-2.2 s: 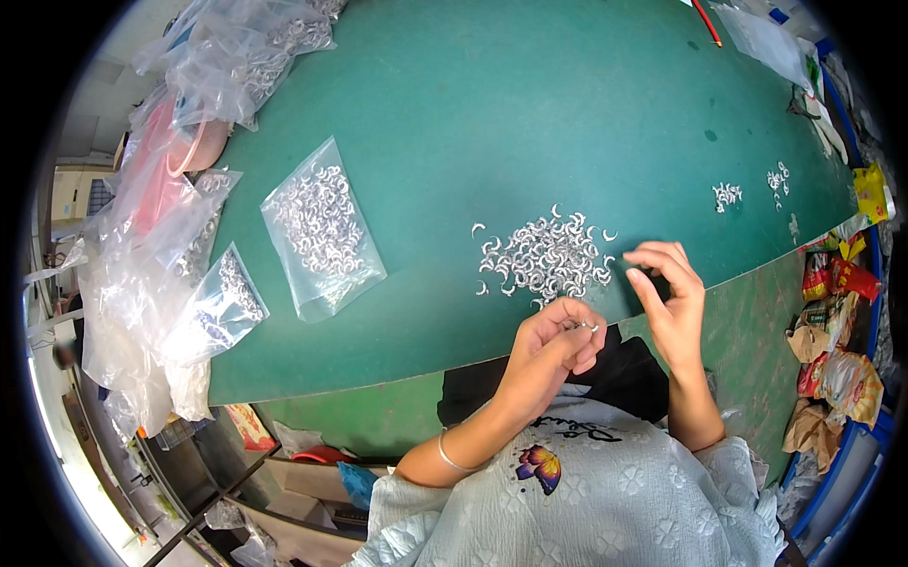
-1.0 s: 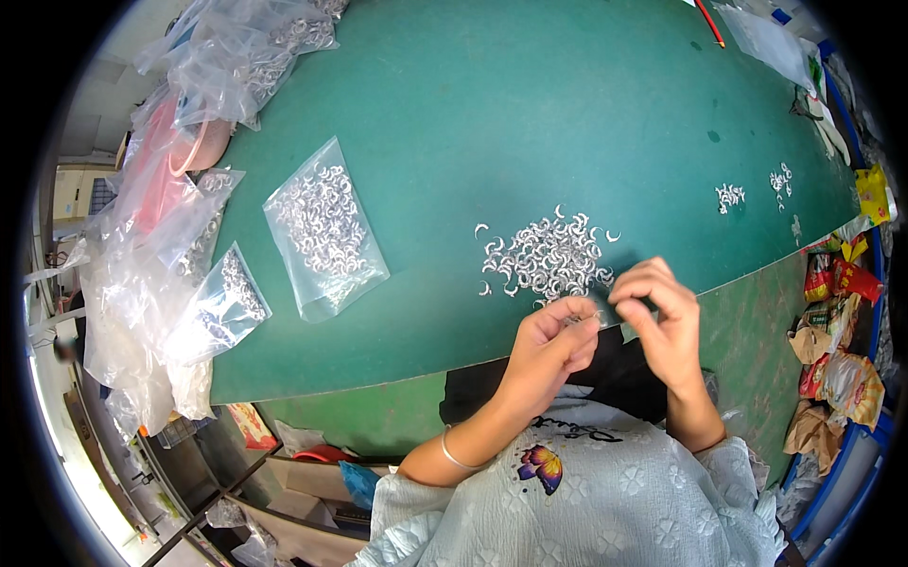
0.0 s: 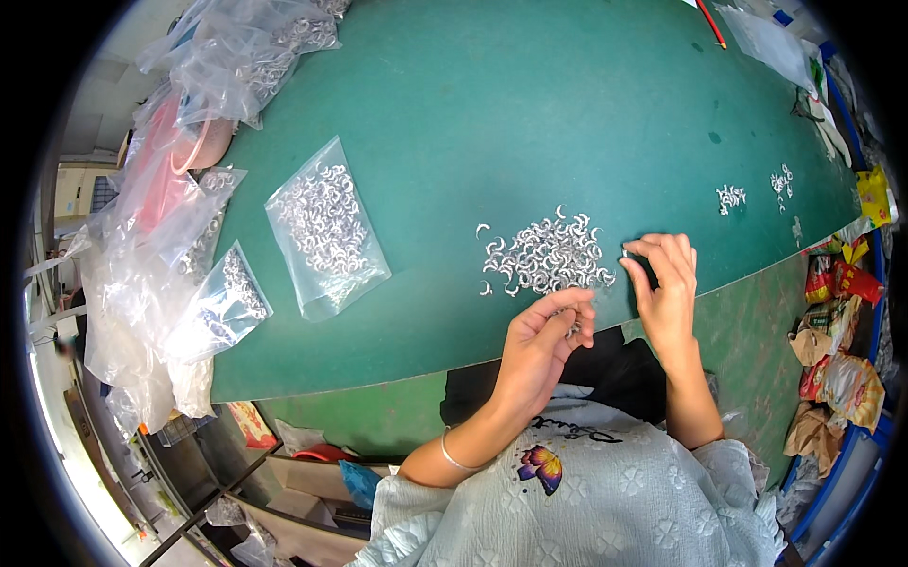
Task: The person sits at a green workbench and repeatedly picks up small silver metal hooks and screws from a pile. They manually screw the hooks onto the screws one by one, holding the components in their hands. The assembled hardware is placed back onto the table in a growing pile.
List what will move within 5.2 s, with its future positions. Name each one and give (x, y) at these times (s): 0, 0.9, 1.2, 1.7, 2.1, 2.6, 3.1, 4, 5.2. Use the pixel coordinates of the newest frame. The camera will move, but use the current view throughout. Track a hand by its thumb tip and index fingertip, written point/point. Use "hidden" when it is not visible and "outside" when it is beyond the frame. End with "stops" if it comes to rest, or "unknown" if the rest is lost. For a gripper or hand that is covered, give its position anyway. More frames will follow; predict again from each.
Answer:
handful of silver curved metal pieces: (572, 330) (561, 327) (561, 328) (569, 319) (558, 319) (562, 325) (563, 325) (570, 321) (552, 311)
silver curved metal piece: (624, 254) (599, 314) (599, 317) hidden hidden hidden hidden hidden hidden
silver curved metal piece: hidden hidden hidden (605, 269) (611, 285) (600, 309) (603, 311) hidden hidden
left hand: (572, 311)/(591, 294) (596, 320)/(595, 312) (597, 326)/(596, 313) (581, 319)/(591, 305) (582, 305)/(590, 289) (594, 319)/(595, 308) (593, 318)/(595, 304) (595, 321)/(600, 306) (582, 308)/(581, 289)
right hand: (626, 262)/(635, 248) (609, 318)/(614, 290) (613, 316)/(620, 294) (622, 278)/(628, 266) (617, 287)/(618, 283) (607, 315)/(612, 304) (617, 314)/(619, 297) (609, 321)/(616, 291) (604, 292)/(609, 281)

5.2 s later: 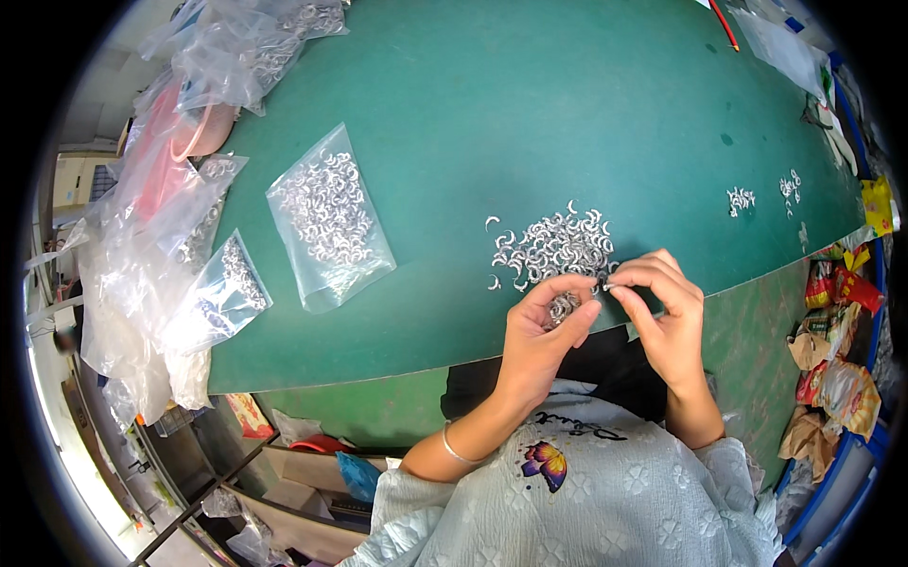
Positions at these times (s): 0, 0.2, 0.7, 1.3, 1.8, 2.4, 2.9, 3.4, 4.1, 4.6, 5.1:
handful of silver curved metal pieces: (562, 308) (565, 312) (587, 323) (577, 320) (570, 317) (567, 314) (575, 316) (583, 317) (569, 321) hidden hidden
silver curved metal piece: hidden hidden hidden hidden (607, 292) (610, 300) (611, 305) (613, 309) (615, 309) hidden hidden
left hand: (593, 306)/(592, 286) (597, 308)/(597, 294) (584, 308)/(597, 306) (581, 304)/(602, 302) (599, 310)/(603, 295) (597, 306)/(603, 295) (597, 310)/(612, 296) (601, 314)/(614, 301) (595, 316)/(599, 301) (568, 299)/(574, 291) (554, 303)/(566, 295)
right hand: (615, 290)/(622, 279) (611, 308)/(619, 297) (621, 292)/(630, 266) (636, 259)/(640, 251) (615, 293)/(622, 270) (621, 302)/(621, 282) (618, 314)/(626, 300) (618, 316)/(627, 304) (621, 312)/(629, 303) (615, 71)/(601, 65) (578, 238)/(560, 194)

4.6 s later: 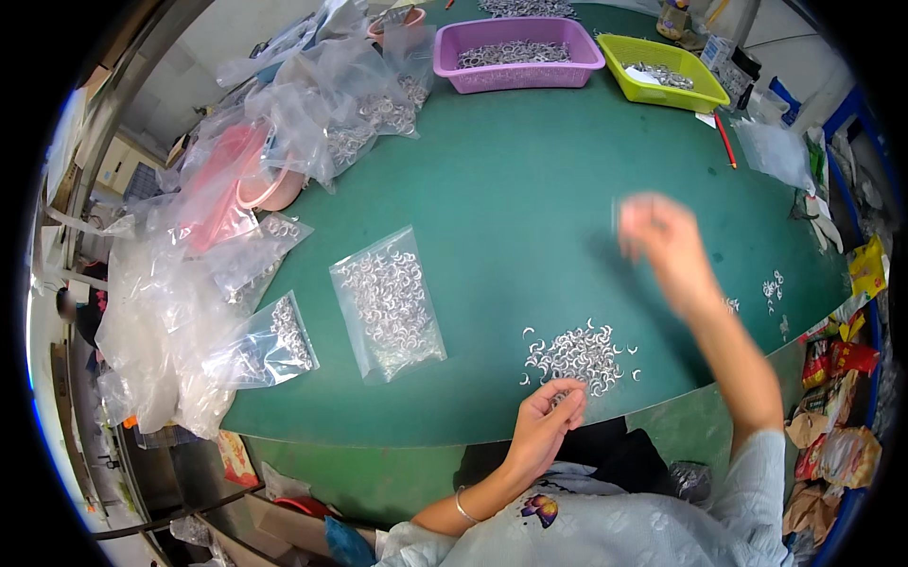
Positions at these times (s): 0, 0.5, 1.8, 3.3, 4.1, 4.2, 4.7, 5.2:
handful of silver curved metal pieces: hidden hidden (581, 400) (586, 414) (588, 423) stops
left hand: (579, 394)/(584, 388) (568, 397)/(577, 391) (605, 399)/(604, 381) (608, 413)/(613, 405) (615, 423)/(614, 413) stops
right hand: (629, 221)/(619, 214) (590, 347)/(579, 313) (622, 379)/(620, 369) (630, 405)/(633, 390) (635, 413)/(634, 400) stops

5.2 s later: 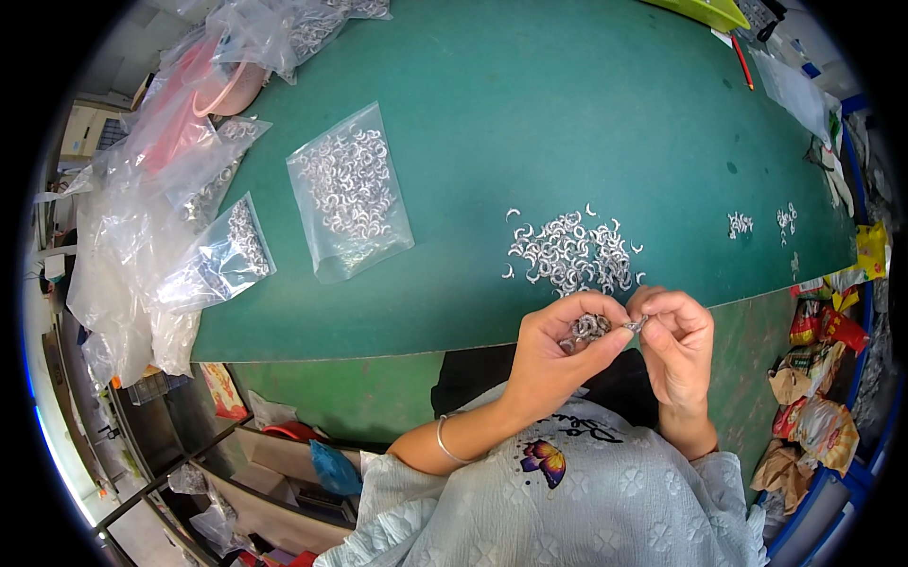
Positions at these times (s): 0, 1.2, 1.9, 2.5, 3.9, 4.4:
handful of silver curved metal pieces: (587, 330) (587, 334) (585, 332) (599, 328) (576, 327) (568, 321)
left hand: (619, 336)/(619, 323) (619, 338)/(624, 324) (608, 332)/(618, 322) (590, 304)/(624, 298) (608, 332)/(609, 323) (579, 324)/(592, 316)
right hand: (644, 327)/(644, 310) (640, 339)/(641, 326) (639, 335)/(639, 319) (646, 322)/(648, 307) (629, 323)/(627, 312) (611, 283)/(617, 251)

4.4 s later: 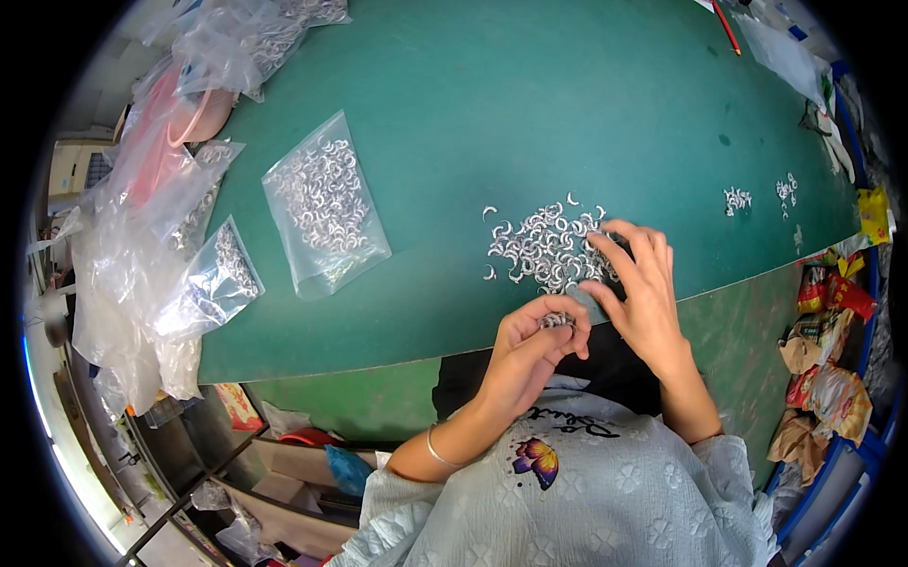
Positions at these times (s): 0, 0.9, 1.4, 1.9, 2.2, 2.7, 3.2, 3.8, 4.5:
handful of silver curved metal pieces: (556, 320) (572, 323) (565, 324) (566, 322) (578, 338) (578, 330) (571, 316) (565, 319) (565, 302)
silver curved metal piece: hidden (638, 283) (610, 305) (610, 308) (600, 315) hidden hidden hidden hidden
silver curved metal piece: hidden hidden hidden hidden hidden (627, 239) (612, 304) (616, 307) hidden
left hand: (568, 323)/(582, 313) (607, 322)/(611, 302) (608, 314)/(601, 305) (604, 314)/(600, 304) (592, 318)/(588, 318) (582, 299)/(601, 310) (606, 312)/(614, 295) (602, 314)/(604, 311) (588, 293)/(602, 287)
right hand: (602, 275)/(606, 241) (643, 266)/(650, 245) (618, 303)/(641, 274) (610, 314)/(616, 302) (620, 296)/(624, 285) (632, 246)/(635, 234) (623, 300)/(618, 284) (616, 317)/(616, 307) (652, 251)/(646, 250)

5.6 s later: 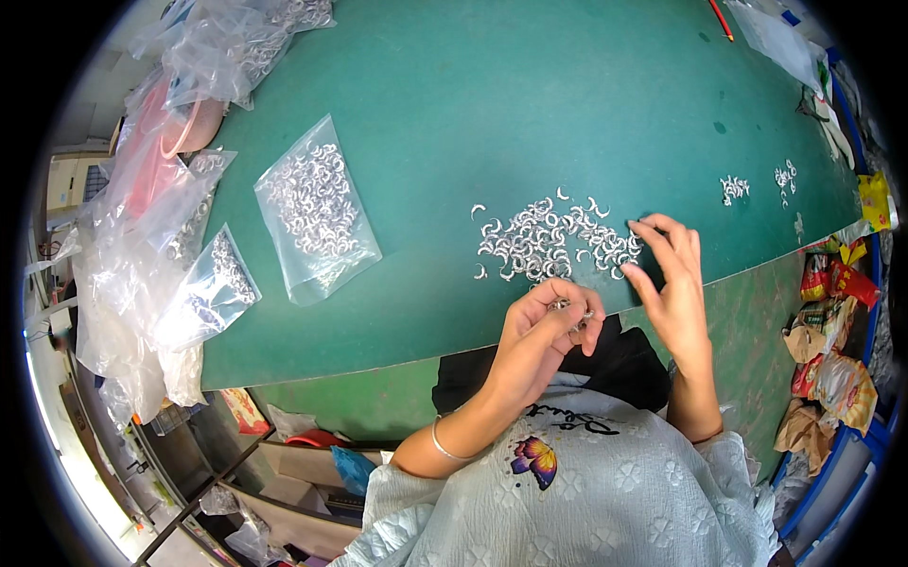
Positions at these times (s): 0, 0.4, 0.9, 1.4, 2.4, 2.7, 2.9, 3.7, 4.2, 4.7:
silver curved metal piece: hidden hidden (627, 247) (615, 300) hidden hidden hidden hidden hidden hidden
silver curved metal piece: hidden hidden hidden hidden (632, 259) (614, 301) (611, 304) (616, 315) (609, 318) hidden
left hand: (579, 302)/(579, 311) (581, 312)/(594, 305) (589, 308)/(596, 299) (605, 310)/(605, 297) (590, 299)/(599, 295) (605, 308)/(606, 298) (602, 310)/(606, 303) (607, 324)/(608, 311) (601, 326)/(602, 315) (577, 299)/(592, 309)
right hand: (633, 264)/(641, 236) (624, 254)/(626, 227) (630, 256)/(634, 243) (617, 308)/(619, 295) (639, 268)/(637, 258) (622, 303)/(623, 297) (620, 311)/(621, 306) (620, 319)/(626, 307) (626, 311)/(635, 294) (644, 262)/(652, 247)

